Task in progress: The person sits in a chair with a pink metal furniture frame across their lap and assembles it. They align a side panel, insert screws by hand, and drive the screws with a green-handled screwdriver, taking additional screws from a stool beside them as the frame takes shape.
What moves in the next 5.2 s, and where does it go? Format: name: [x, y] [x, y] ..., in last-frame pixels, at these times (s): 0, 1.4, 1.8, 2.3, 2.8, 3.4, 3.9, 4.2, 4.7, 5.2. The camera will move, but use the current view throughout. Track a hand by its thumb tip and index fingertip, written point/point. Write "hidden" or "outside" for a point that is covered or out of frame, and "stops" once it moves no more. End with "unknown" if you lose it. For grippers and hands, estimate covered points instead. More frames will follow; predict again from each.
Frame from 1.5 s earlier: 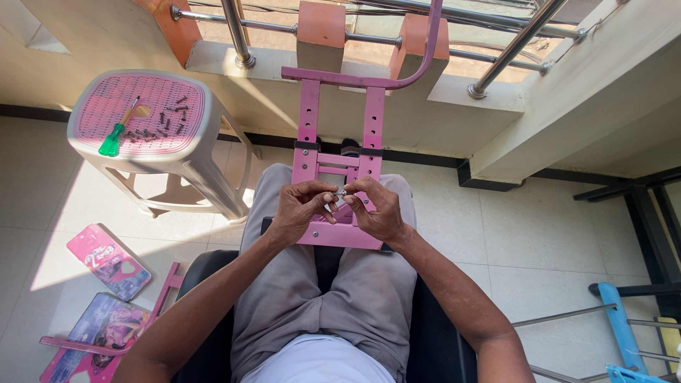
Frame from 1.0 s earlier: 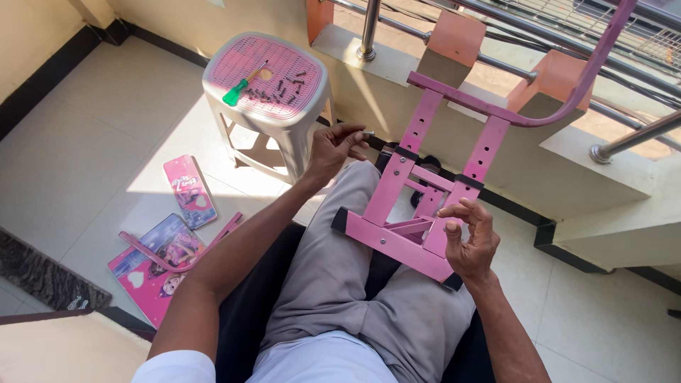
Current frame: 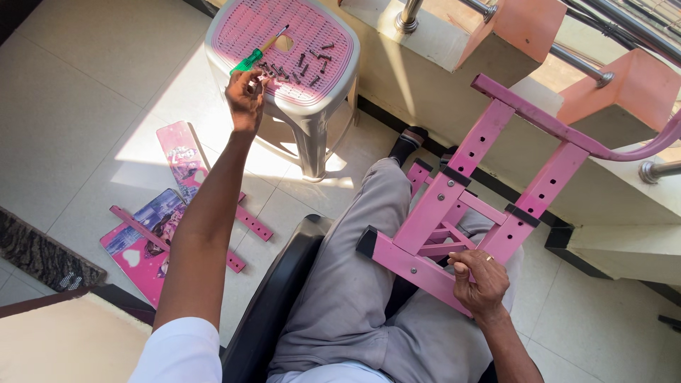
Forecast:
pink metal furniture frame with black feet: [482, 207] [482, 207] [482, 207] [491, 215] [491, 213] [498, 212] [494, 206] stops
green-handled screwdriver: [253, 59] outside outside [588, 298] [590, 285] outside [564, 309] [534, 291] [532, 297] [535, 280]
small metal screw: [441, 197] [441, 197] [441, 197] [441, 197] [441, 197] [441, 197] [441, 197] [458, 205] stops
left hand: [261, 77]/[257, 72] [539, 286]/[562, 257] [466, 197]/[460, 178] [458, 191]/[463, 200] [456, 194]/[464, 198] [445, 189]/[455, 205] [446, 187]/[453, 201] [448, 188]/[455, 200] [451, 189]/[457, 201] [452, 194]/[458, 204]
right hand: [452, 256]/[454, 254] [534, 262]/[568, 246] outside [537, 250]/[531, 247] [539, 244]/[534, 242] [655, 297]/[634, 274] [505, 253]/[527, 243] [498, 253]/[520, 244] [488, 254]/[517, 247] [508, 231]/[523, 238]

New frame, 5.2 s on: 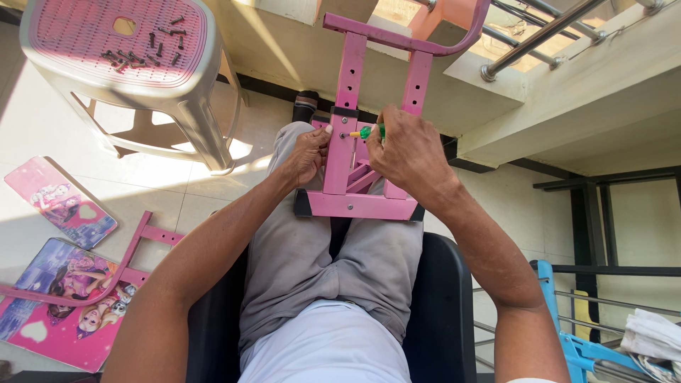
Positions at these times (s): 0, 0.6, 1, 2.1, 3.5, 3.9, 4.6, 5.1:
green-handled screwdriver: [368, 133] [363, 141] [356, 146] [382, 145] [360, 144] [370, 138] [360, 143] [359, 142]
right hand: [367, 127]/[382, 129] [381, 162]/[382, 156] [346, 161]/[366, 150] [384, 152]/[391, 141] [371, 153]/[369, 139] [373, 136]/[393, 135] [372, 155]/[372, 144] [364, 151]/[372, 138]

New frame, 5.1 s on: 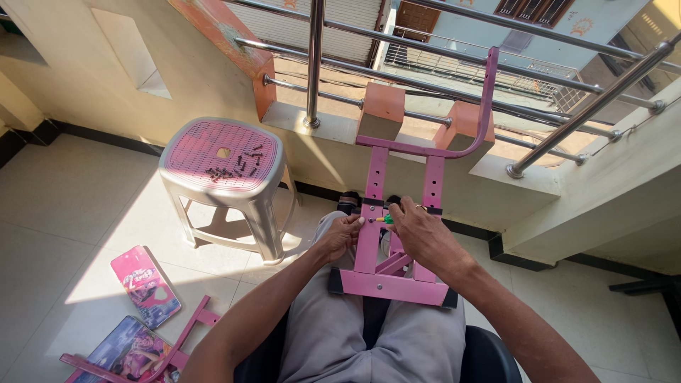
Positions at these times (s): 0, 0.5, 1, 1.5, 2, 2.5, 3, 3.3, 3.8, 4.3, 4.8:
right hand: [391, 226]/[397, 216] [389, 211]/[398, 208] [391, 220]/[385, 209] [386, 218]/[401, 219] [395, 220]/[398, 216] [389, 218]/[392, 208] [391, 220]/[392, 215] [394, 221]/[392, 215] [387, 219]/[395, 208] [387, 220]/[403, 227] [398, 218]/[398, 216]

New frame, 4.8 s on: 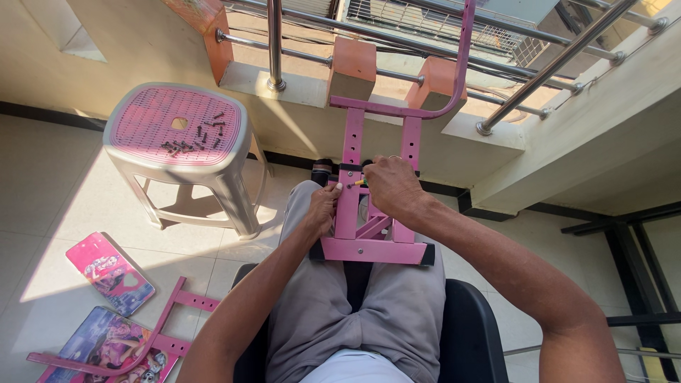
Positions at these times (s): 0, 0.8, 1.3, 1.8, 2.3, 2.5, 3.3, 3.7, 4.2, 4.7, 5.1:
right hand: [378, 185]/[377, 183] [379, 191]/[383, 189] [379, 185]/[368, 177] [360, 175]/[375, 174] [361, 183]/[374, 179] [369, 187]/[369, 174] [370, 187]/[377, 181] [378, 193]/[365, 179] [362, 188]/[377, 192] [372, 194]/[367, 177] [360, 186]/[363, 168]

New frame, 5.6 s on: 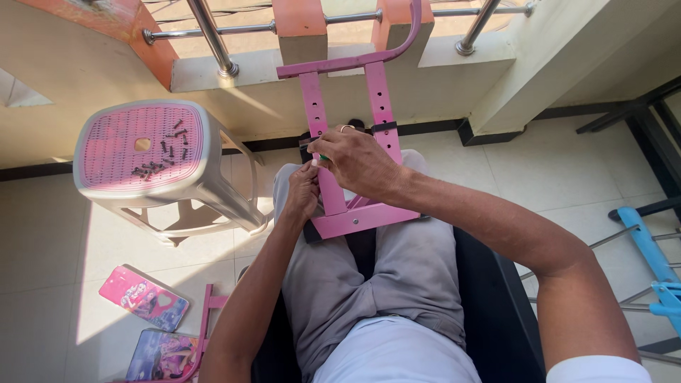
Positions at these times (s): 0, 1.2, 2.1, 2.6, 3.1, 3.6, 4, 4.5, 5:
green-handled screwdriver: [323, 159] [336, 175] [336, 161] [333, 159] [335, 163] [330, 156] [330, 158] [331, 156] [338, 154]
right hand: [318, 167]/[313, 152] [333, 180]/[326, 164] [338, 162]/[332, 145] [337, 167]/[324, 147] [336, 170]/[333, 154] [340, 158]/[326, 147] [329, 167]/[323, 154] [341, 158]/[328, 143] [336, 156]/[337, 129]

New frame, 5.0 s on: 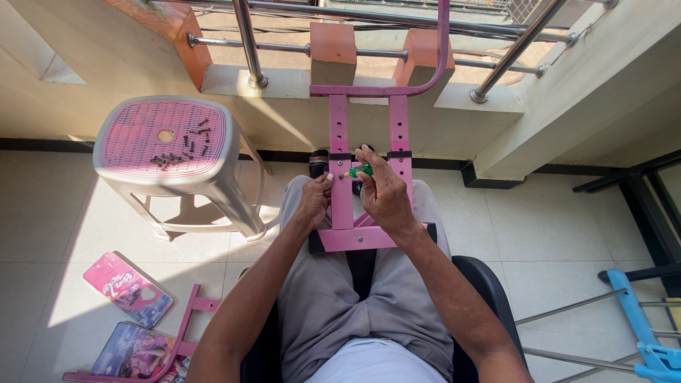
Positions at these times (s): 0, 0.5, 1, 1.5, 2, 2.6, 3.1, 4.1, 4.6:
right hand: [357, 172]/[362, 148] [350, 179]/[343, 156] [356, 174]/[348, 158] [354, 178]/[347, 164] [360, 176]/[347, 164] [354, 175]/[349, 161] [351, 175]/[348, 163] [358, 173]/[350, 165] [356, 175]/[359, 157]

